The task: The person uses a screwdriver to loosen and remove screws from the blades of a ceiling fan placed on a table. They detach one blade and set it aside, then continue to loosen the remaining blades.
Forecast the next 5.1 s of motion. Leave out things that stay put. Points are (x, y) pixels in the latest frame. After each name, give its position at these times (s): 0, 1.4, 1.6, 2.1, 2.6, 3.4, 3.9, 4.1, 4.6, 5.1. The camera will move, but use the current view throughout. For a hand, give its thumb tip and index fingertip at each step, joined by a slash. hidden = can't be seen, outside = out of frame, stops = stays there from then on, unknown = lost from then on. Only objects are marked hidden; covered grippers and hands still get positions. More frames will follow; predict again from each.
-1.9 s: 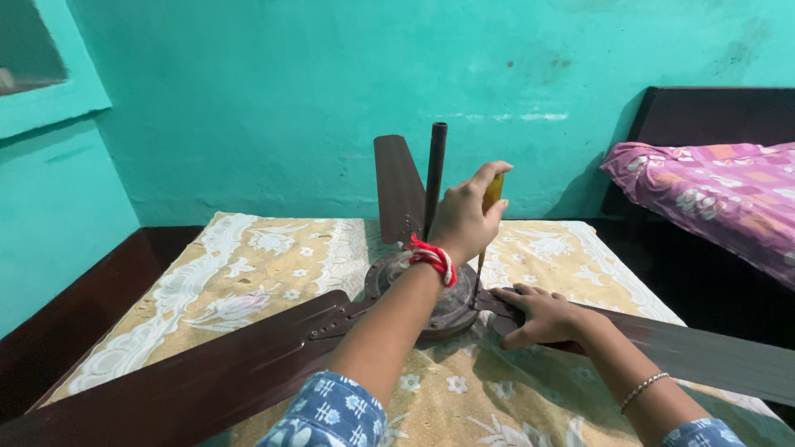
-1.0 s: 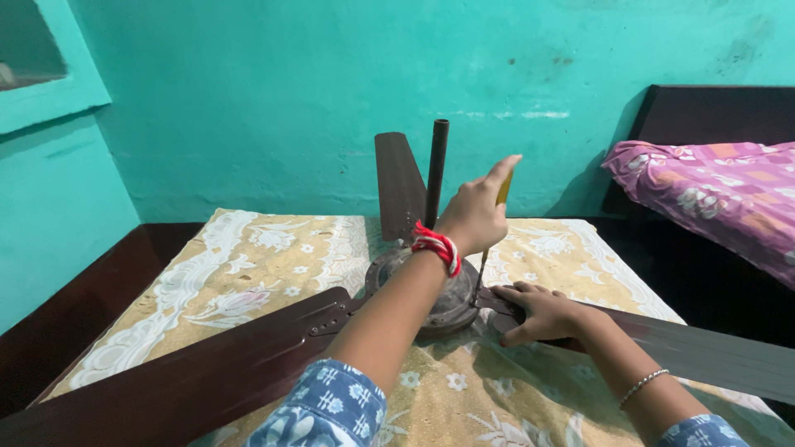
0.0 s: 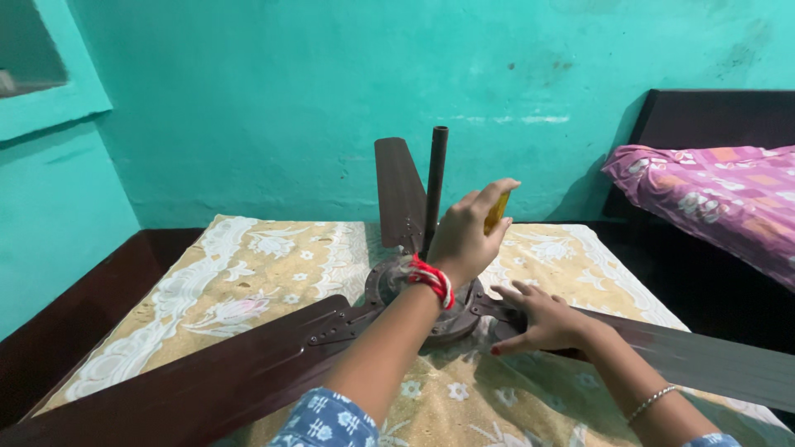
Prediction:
yellow-handled screwdriver: (492, 223) (484, 322) (483, 327) (451, 360) (448, 361) (422, 388) stops
left hand: (511, 218)/(514, 179) (489, 333)/(500, 294) (489, 335)/(500, 306) (477, 350)/(488, 324) (465, 370)/(468, 336) (438, 301)/(440, 291) (263, 278)/(263, 271) (240, 289)/(242, 284) (236, 275)/(242, 274) (238, 281)/(242, 282)
right hand: (499, 355)/(492, 283) (484, 383)/(475, 370) (500, 383)/(479, 367) (486, 366)/(480, 338) (482, 333)/(480, 322) (455, 319)/(456, 306) (328, 300)/(318, 290) (302, 287)/(297, 277) (286, 305)/(269, 297) (296, 290)/(290, 275)

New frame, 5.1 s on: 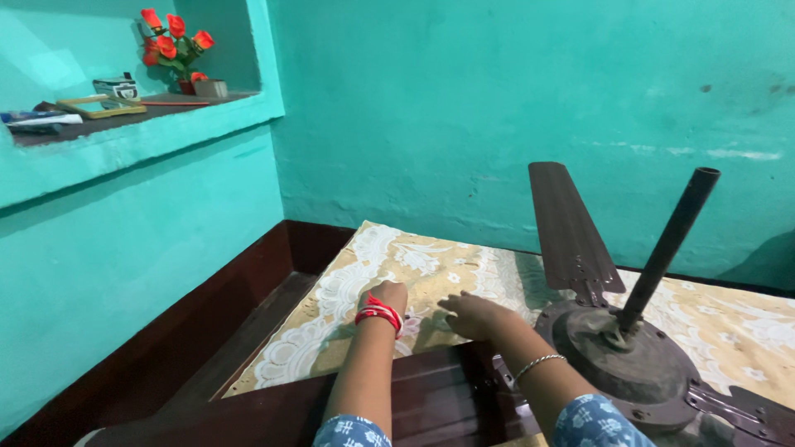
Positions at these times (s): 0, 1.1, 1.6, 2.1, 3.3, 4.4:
yellow-handled screwdriver: outside outside outside hidden (717, 308) (748, 308)
left hand: (394, 299)/(395, 300) (646, 310)/(635, 300) (716, 429)/(693, 416) outside (776, 317)/(767, 258) outside
right hand: (448, 320)/(440, 301) (754, 437)/(751, 374) outside/(718, 380) outside/(713, 380) stops

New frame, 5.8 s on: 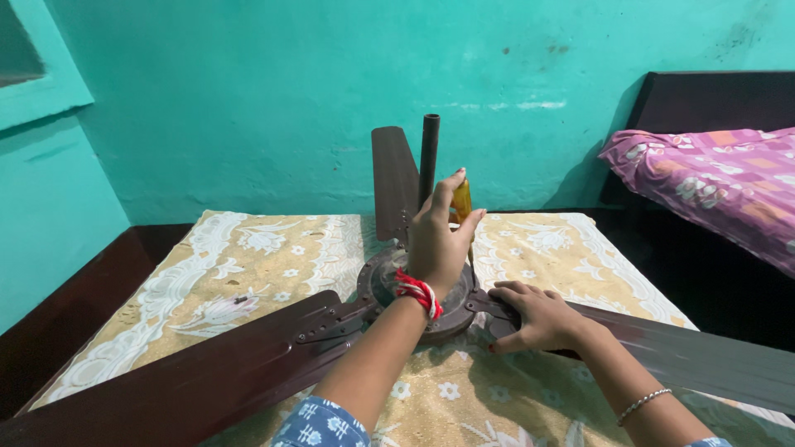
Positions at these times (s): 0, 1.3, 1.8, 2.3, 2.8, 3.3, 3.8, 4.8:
yellow-handled screwdriver: (465, 219) (489, 206) (487, 197) (498, 184) (504, 199) (497, 190) (521, 199) (505, 200)
left hand: (485, 210)/(462, 173) (507, 210)/(500, 162) (498, 194)/(500, 152) (505, 192)/(506, 157) (512, 198)/(517, 164) (509, 194)/(505, 163) (536, 207)/(532, 173) (520, 206)/(522, 164)
right hand: (499, 355)/(494, 290) (498, 355)/(494, 290) (504, 356)/(491, 288) (503, 355)/(490, 288) (507, 353)/(487, 290) (511, 354)/(485, 291) (513, 354)/(492, 292) (551, 294)/(586, 320)

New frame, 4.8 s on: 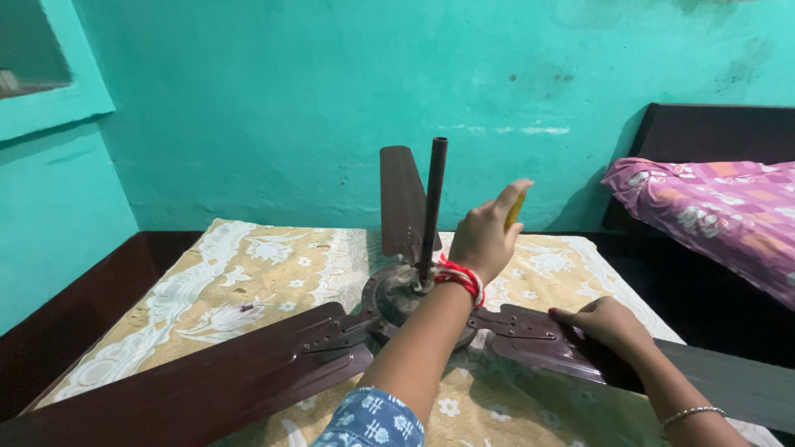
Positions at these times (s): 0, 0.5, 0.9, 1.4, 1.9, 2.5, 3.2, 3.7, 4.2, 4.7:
yellow-handled screwdriver: (511, 220) (498, 222) (506, 218) (509, 224) (499, 221) (496, 224) (490, 226) (507, 224) stops
left hand: (525, 226)/(528, 186) (516, 222)/(518, 183) (518, 220)/(521, 182) (520, 223)/(531, 186) (509, 219)/(512, 177) (513, 219)/(520, 180) (504, 217)/(509, 175) (523, 220)/(533, 184) (520, 225)/(522, 184) (513, 225)/(530, 181)
right hand: (552, 315)/(586, 342) (549, 313)/(584, 341) (534, 311)/(579, 337) (520, 313)/(563, 334) stops

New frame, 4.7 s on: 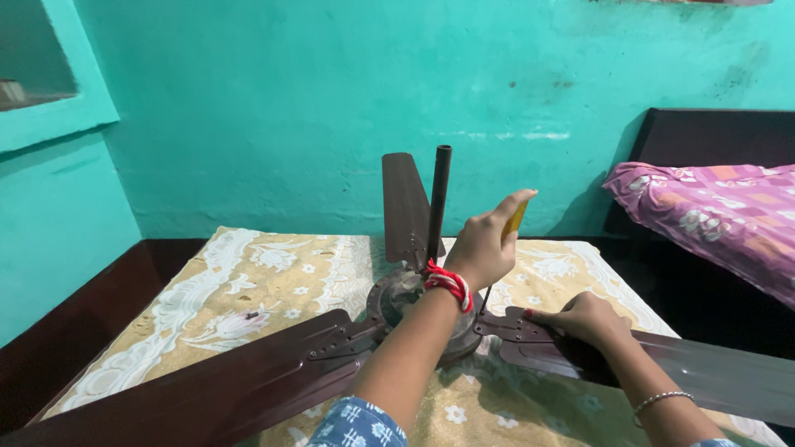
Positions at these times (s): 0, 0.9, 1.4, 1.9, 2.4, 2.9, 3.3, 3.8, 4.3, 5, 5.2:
left hand: (517, 234)/(533, 189) (526, 234)/(524, 193) (520, 231)/(521, 185) (520, 233)/(531, 192) (504, 227)/(511, 181) (507, 228)/(511, 182) (507, 229)/(512, 182) (517, 223)/(527, 186) (517, 227)/(525, 186) (519, 230)/(531, 179) (522, 231)/(535, 180)

